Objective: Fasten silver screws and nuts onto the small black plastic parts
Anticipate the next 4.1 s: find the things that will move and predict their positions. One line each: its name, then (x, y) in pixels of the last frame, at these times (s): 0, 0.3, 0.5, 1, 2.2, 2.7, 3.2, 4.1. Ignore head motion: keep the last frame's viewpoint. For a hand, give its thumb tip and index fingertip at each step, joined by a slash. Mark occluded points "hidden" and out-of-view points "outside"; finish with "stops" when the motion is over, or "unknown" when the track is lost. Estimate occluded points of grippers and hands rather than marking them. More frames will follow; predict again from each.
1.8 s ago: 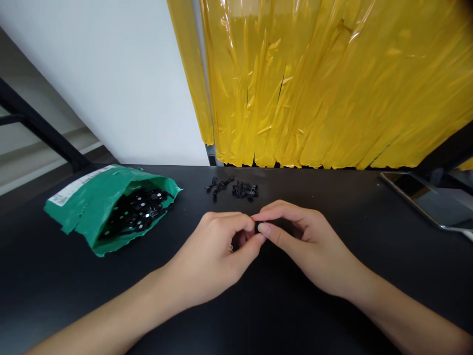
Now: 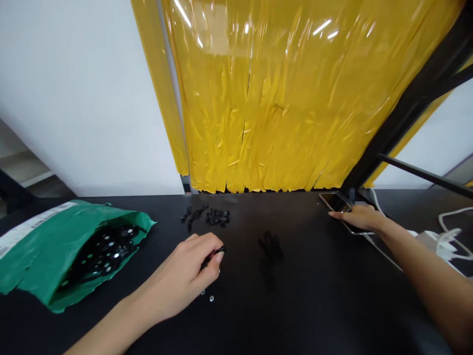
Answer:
smartphone: hidden (341, 209) (360, 197) (396, 241) (380, 284) (370, 247) (350, 217) (348, 214)
small black plastic part with screw: (211, 256) (207, 255) (205, 254) (205, 254) (203, 253) (205, 253) (207, 254) (202, 240)
white charging cable: (381, 251) (385, 259) (389, 266) (438, 326) (388, 343) (396, 324) (400, 273) (390, 271)
left hand: (219, 251)/(213, 266) (216, 248)/(212, 264) (215, 248)/(211, 262) (216, 248)/(212, 262) (213, 246)/(210, 259) (215, 247)/(209, 262) (215, 250)/(210, 265) (210, 239)/(208, 244)

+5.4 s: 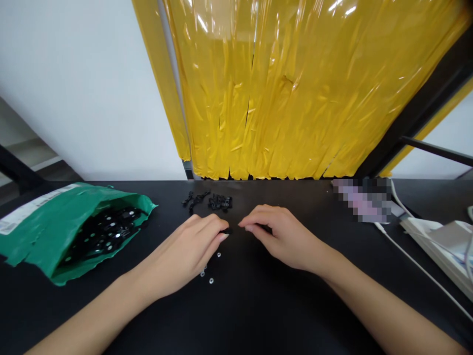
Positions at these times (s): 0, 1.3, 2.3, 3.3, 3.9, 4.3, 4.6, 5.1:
small black plastic part with screw: (225, 231) (236, 237) (236, 233) (234, 230) (235, 234) stops
right hand: (248, 226)/(237, 231) (232, 231)/(232, 233) (236, 229)/(234, 229) (235, 222)/(230, 226) (233, 225)/(237, 229) (231, 231)/(239, 236) (236, 224)/(233, 232) (235, 226)/(232, 233)

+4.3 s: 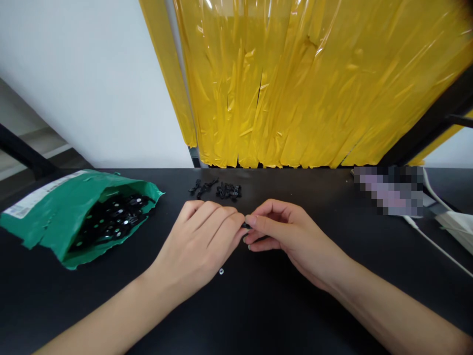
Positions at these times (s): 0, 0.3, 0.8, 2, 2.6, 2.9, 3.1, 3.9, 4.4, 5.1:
small black plastic part with screw: (246, 225) (248, 222) (249, 225) (245, 219) (244, 222) (244, 226) (245, 225) (240, 217) (250, 220) (245, 212)
left hand: (241, 228)/(242, 222) (241, 227)/(241, 222) (239, 228)/(241, 223) (239, 224)/(239, 227) (239, 229)/(236, 238) (240, 237)/(237, 242) (242, 236)/(240, 222) (237, 224)/(241, 220) (248, 231)/(254, 218) (243, 219)/(247, 214)
right hand: (243, 220)/(251, 225) (248, 213)/(245, 221) (248, 215)/(243, 222) (251, 215)/(246, 216) (244, 226)/(241, 220) (241, 231)/(238, 226) (242, 231)/(242, 227) (234, 236)/(242, 225) (256, 222)/(252, 231) (245, 217)/(249, 214)

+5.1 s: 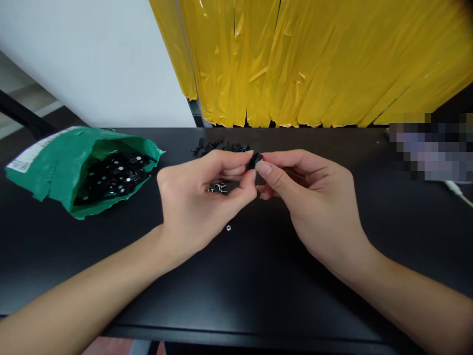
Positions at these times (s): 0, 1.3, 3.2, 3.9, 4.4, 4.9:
small black plastic part with screw: (254, 161) (254, 159) (258, 168) (261, 167) (259, 169) (229, 143)
left hand: (250, 172)/(256, 163) (256, 173)/(256, 163) (257, 183)/(262, 175) (260, 182)/(261, 173) (256, 184)/(258, 173) (238, 158)/(228, 150)
right hand: (254, 166)/(259, 163) (266, 156)/(262, 172) unknown

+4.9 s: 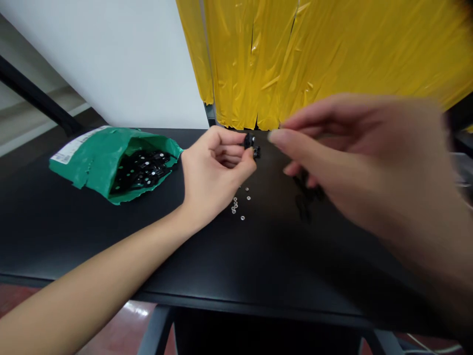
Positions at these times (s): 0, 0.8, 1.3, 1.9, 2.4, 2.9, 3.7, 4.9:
small black plastic part with screw: (249, 142) (257, 150) (262, 154) (258, 149) (260, 149) (261, 150) (270, 155) (269, 157)
left hand: (255, 155)/(248, 148) (255, 162)/(259, 152) (261, 166)/(266, 157) (262, 161)/(259, 152) (262, 160)/(261, 153) (260, 161)/(259, 152) (269, 169)/(269, 159) (271, 170)/(268, 162)

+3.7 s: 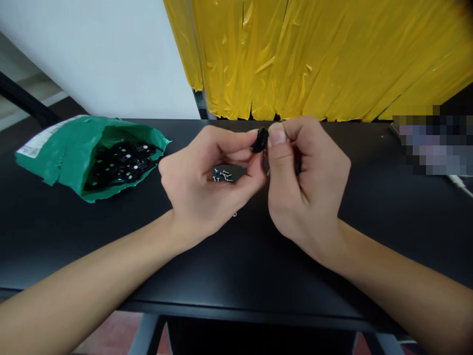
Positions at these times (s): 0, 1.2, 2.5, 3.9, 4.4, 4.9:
small black plastic part with screw: (260, 140) (259, 142) (252, 137) (263, 144) (251, 136) (256, 141)
right hand: (276, 130)/(264, 160) (275, 135)/(267, 153) (255, 133)/(258, 143) (281, 146)/(267, 164) (253, 139)/(255, 140) (267, 138)/(269, 161)

